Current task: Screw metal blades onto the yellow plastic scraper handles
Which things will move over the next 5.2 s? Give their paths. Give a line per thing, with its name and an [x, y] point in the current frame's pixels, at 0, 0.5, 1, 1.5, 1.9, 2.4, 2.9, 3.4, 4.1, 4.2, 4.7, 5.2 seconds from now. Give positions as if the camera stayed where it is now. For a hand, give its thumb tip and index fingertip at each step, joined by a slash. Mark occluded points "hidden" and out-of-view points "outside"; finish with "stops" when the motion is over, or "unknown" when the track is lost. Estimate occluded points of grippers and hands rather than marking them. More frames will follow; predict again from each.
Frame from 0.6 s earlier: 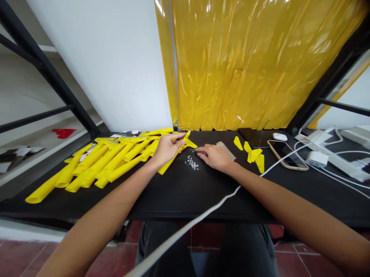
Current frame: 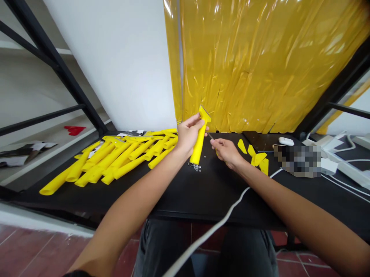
yellow scraper with metal blade: [199, 138] [206, 163] [206, 164] [206, 165] [205, 165] [202, 167] [196, 161] [196, 161] [195, 161] [195, 161] [194, 161] [191, 158]
small screwdriver: [213, 139] [229, 133] [223, 138] [221, 135] [223, 135] [223, 142] [217, 137] [217, 140] [218, 141] [218, 141] [221, 138] [218, 138]
left hand: [205, 121]/[204, 112] [214, 148]/[214, 141] [214, 149]/[214, 142] [216, 148]/[218, 141] [219, 149]/[220, 143] [220, 155]/[216, 153] [207, 145]/[205, 142] [206, 144]/[203, 142] [207, 143]/[203, 141] [208, 144]/[204, 142] [205, 142]/[201, 140] [202, 140]/[200, 138]
right hand: [208, 139]/[213, 147] [219, 134]/[219, 134] [215, 143]/[215, 144] [213, 142]/[217, 143] [214, 143]/[221, 144] [214, 149]/[226, 150] [221, 140]/[214, 139] [220, 142]/[212, 141] [218, 140]/[214, 132] [219, 138]/[217, 132] [223, 134]/[222, 134] [219, 141]/[220, 140]

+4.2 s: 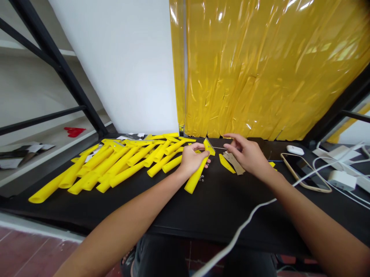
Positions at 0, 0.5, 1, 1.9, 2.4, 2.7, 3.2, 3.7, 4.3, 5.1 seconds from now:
yellow scraper with metal blade: [198, 169] [197, 170] [194, 166] [194, 165] [195, 165] [194, 165] [193, 165] [192, 164] [187, 137] [168, 147]
left hand: [212, 151]/[209, 149] [209, 149]/[206, 146] [206, 147]/[204, 145] [205, 146]/[202, 143] [207, 146]/[203, 142] [206, 146]/[202, 143] [206, 147]/[204, 143] [206, 146]/[205, 142] [187, 139]/[195, 133] [171, 146]/[174, 144]
right hand: [225, 145]/[223, 139] [229, 141]/[228, 141] [225, 148]/[226, 148] [224, 148]/[224, 146] [226, 144]/[227, 150] [225, 147]/[225, 147] [226, 147]/[224, 150] [224, 143]/[228, 156] [221, 149]/[222, 151] [224, 151]/[219, 152]

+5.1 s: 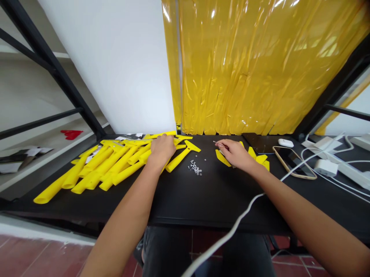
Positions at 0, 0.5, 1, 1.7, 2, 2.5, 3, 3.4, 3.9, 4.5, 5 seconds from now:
yellow scraper with metal blade: [167, 145] [157, 151] stops
small screwdriver: [219, 144] [215, 157] [229, 149] [222, 140] [219, 143] [216, 143] [210, 154] [225, 149] [220, 150] [223, 140] [220, 139]
yellow plastic scraper handle: [180, 157] [177, 155] [182, 151] [194, 154] [196, 155] [194, 156] [181, 154] [181, 155] [182, 155] [183, 162] [184, 163]
metal scraper blade: hidden hidden [229, 156] [215, 146] [214, 150] [210, 150] [195, 144] [196, 145] [198, 147] [204, 150] [205, 152]
yellow plastic clamp plate: [222, 158] [222, 158] [222, 158] [222, 158] [222, 158] [222, 158] [222, 158] [222, 158] [219, 154] [220, 147] [215, 143]
left hand: [169, 144]/[172, 142] [189, 153]/[189, 152] [194, 150]/[194, 148] [207, 156]/[210, 153] [212, 152]/[204, 158] [210, 153]/[199, 161] [197, 147]/[189, 155] [197, 148]/[188, 155] [199, 150]/[189, 158] [206, 153]/[194, 160] [209, 155]/[196, 162]
right hand: [220, 146]/[215, 148] [214, 154]/[211, 157] [227, 158]/[232, 158] [215, 144]/[215, 146] [213, 147]/[213, 148] [212, 145]/[211, 151] [210, 156]/[208, 156] [222, 157]/[227, 156] [222, 157]/[223, 159] [215, 149]/[216, 141] [219, 150]/[209, 141]

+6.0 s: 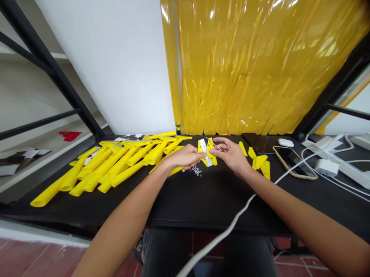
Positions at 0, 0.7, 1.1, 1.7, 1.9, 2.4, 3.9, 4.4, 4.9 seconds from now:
small screwdriver: [218, 148] [216, 143] [214, 144] [211, 146] [211, 146] [205, 163] [215, 148] [216, 146] [222, 143]
yellow plastic scraper handle: [185, 164] [186, 164] [185, 166] [186, 166] [187, 166] [180, 157] [184, 166] [185, 164] [191, 157]
metal scraper blade: [206, 153] [209, 152] [209, 153] [212, 154] [212, 154] [200, 145] [206, 145] [207, 144] [211, 142]
yellow plastic clamp plate: [212, 152] [213, 155] [209, 156] [210, 155] [211, 155] [197, 146] [204, 147] [205, 146] [211, 144]
left hand: [209, 156]/[197, 164] [209, 155]/[199, 163] [206, 157]/[198, 165] [211, 158]/[202, 164] [211, 155]/[201, 163] [198, 149]/[191, 155] [207, 151]/[201, 158] [205, 147]/[200, 148] [206, 154]/[212, 151]
right hand: [209, 151]/[212, 142] [211, 147]/[213, 152] [207, 149]/[212, 154] [206, 152]/[210, 156] [206, 151]/[212, 154] [201, 172]/[199, 172] [206, 154]/[207, 153] [207, 152]/[211, 157] [213, 148]/[213, 151]

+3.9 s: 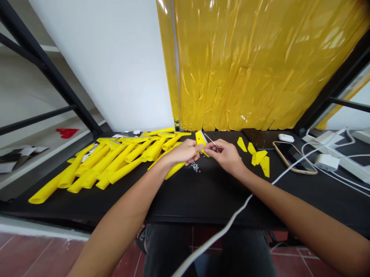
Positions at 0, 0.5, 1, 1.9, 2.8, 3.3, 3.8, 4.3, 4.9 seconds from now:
small screwdriver: [214, 144] [215, 142] [221, 139] [196, 158] [218, 136] [218, 136] [214, 135] [213, 137] [217, 136]
yellow plastic scraper handle: [183, 162] [184, 160] [189, 154] [177, 151] [193, 161] [193, 161] [185, 155] [185, 156] [186, 158]
metal scraper blade: [205, 142] [206, 140] [210, 138] [189, 125] hidden hidden [199, 131] [201, 132] hidden
left hand: [205, 147]/[199, 154] [203, 144]/[199, 144] [205, 150]/[211, 148] [189, 129]/[186, 129] [214, 144]/[211, 143] [214, 147]/[210, 145] [199, 136]/[197, 136] [201, 136]/[197, 137] [203, 137]/[198, 137]
right hand: [205, 151]/[206, 149] [206, 149]/[209, 153] [211, 144]/[211, 147] [195, 161]/[192, 161] [212, 139]/[210, 139] [208, 140]/[213, 140] [217, 139]/[210, 136] [216, 140]/[208, 138] [218, 134]/[216, 131]

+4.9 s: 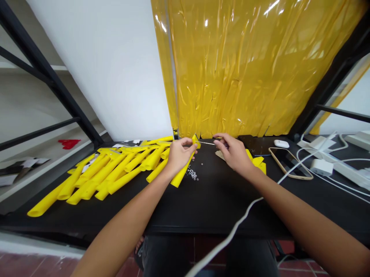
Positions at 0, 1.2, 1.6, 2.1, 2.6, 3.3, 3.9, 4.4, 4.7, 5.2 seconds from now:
small screwdriver: [214, 144] [214, 145] [213, 144] [213, 145] [212, 147] [213, 149] [205, 157] [205, 153] [224, 136] [219, 142]
yellow plastic scraper handle: [184, 166] [183, 165] [182, 165] [183, 166] [183, 164] [183, 164] [176, 155] [176, 156] [181, 159] [185, 155]
metal scraper blade: hidden hidden hidden hidden hidden hidden [186, 131] [191, 133] [201, 138] [203, 142]
yellow plastic clamp plate: hidden hidden hidden hidden hidden hidden [185, 136] [191, 138] [200, 142] [203, 148]
left hand: [201, 145]/[196, 145] [196, 144]/[194, 144] [195, 142]/[194, 142] [197, 144]/[196, 143] [195, 143]/[196, 141] [197, 145]/[198, 142] [185, 136]/[182, 137] [189, 137]/[186, 139] [196, 142]/[197, 140] [206, 157]/[204, 144]
right hand: [215, 142]/[213, 139] [216, 143]/[216, 148] [215, 145]/[213, 149] [213, 146]/[214, 146] [212, 149]/[211, 150] [213, 144]/[214, 155] [202, 164]/[201, 163] [203, 158]/[204, 160] [213, 141]/[214, 143] [210, 146]/[211, 149]

